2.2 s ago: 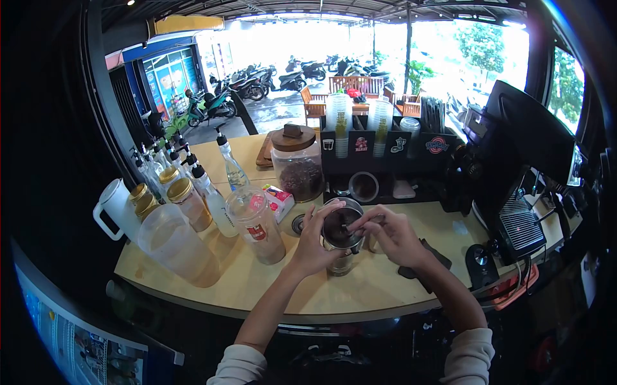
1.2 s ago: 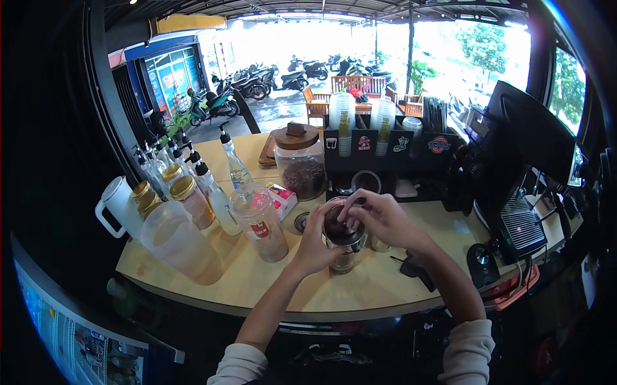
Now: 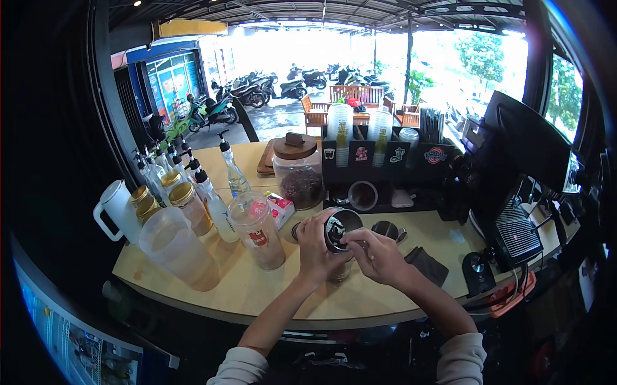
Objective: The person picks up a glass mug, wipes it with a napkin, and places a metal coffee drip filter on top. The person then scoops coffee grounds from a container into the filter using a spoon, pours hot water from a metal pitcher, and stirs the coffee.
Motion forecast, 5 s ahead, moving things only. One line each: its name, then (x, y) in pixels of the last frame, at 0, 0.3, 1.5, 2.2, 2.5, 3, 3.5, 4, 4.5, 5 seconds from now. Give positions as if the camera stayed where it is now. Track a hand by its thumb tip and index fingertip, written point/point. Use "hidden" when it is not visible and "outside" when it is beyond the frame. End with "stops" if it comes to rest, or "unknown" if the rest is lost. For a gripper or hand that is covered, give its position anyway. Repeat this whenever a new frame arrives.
metal coffee drip filter: (342, 232) (339, 230) (339, 230) (340, 235) (338, 236) (339, 241) (341, 247) stops
metal spoon: (351, 244) (349, 234) (349, 228) (352, 228) (362, 221) (356, 227) (348, 229) (352, 232) (319, 224) (309, 223)
left hand: (355, 249)/(334, 211) (353, 247)/(329, 210) (352, 249)/(330, 210) (350, 256)/(334, 215) (350, 255)/(330, 215) (350, 260)/(334, 220) (346, 237)/(343, 227) (351, 236)/(348, 230) (320, 219)/(319, 217) (308, 218)/(306, 216)
right hand: (351, 244)/(349, 236) (354, 234)/(351, 228) (359, 230)/(354, 228) (360, 223)/(356, 224) (372, 207)/(367, 211) (357, 220)/(354, 223) (356, 232)/(354, 224) (369, 235)/(365, 224) (400, 232)/(399, 235) (405, 208)/(405, 215)

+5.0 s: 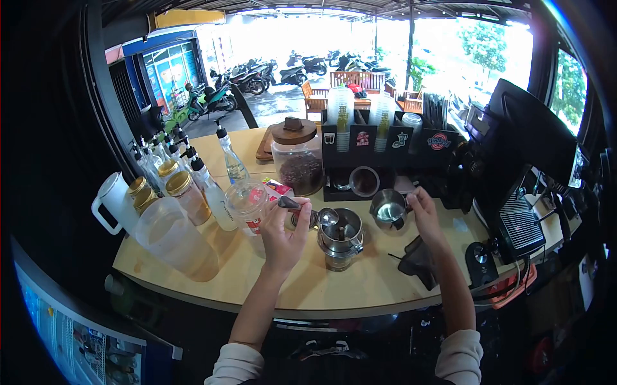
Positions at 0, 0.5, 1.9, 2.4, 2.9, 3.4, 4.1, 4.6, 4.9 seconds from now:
small metal pitcher: (389, 209) (362, 194) (349, 196) (344, 195) (350, 194) (356, 203) (354, 197) (350, 202) (370, 198)
left hand: (307, 205)/(305, 203) (307, 205)/(304, 203) (310, 207)/(308, 205) (315, 209)/(314, 208) (307, 212)/(306, 211) (312, 212)/(311, 211) (317, 213)/(317, 212) stops
right hand: (408, 195)/(408, 203) (375, 175)/(390, 177) (353, 181)/(369, 177) (349, 181)/(364, 176) (356, 179)/(371, 175) (362, 187)/(379, 182) (362, 181)/(378, 176) (357, 184)/(373, 178) (384, 181)/(398, 183)

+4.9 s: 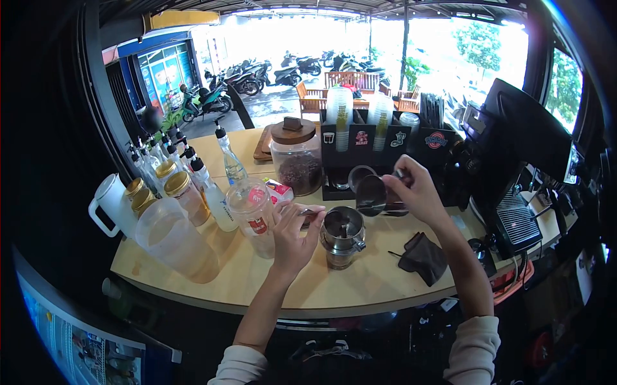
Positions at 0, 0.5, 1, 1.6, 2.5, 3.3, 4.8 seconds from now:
metal coffee drip filter: (343, 231) (343, 231) (343, 231) (341, 226) (349, 217) (347, 217) (337, 215)
metal spoon: (318, 214) (335, 217) (356, 225) (348, 234) (369, 210) (359, 200) (377, 249)
small metal pitcher: (376, 194) (389, 225) (390, 233) stops
left hand: (322, 213)/(321, 210) (340, 216)/(336, 212) (356, 226)/(354, 219) (356, 245)/(333, 213) (351, 242)/(346, 194) (348, 240)/(345, 194) (350, 230)/(327, 197)
right hand: (385, 179)/(400, 181) (405, 211)/(408, 218) (390, 221)/(390, 200) (359, 240)/(352, 231) (379, 211)/(374, 206) (358, 200)/(355, 200) (381, 257)/(382, 253)

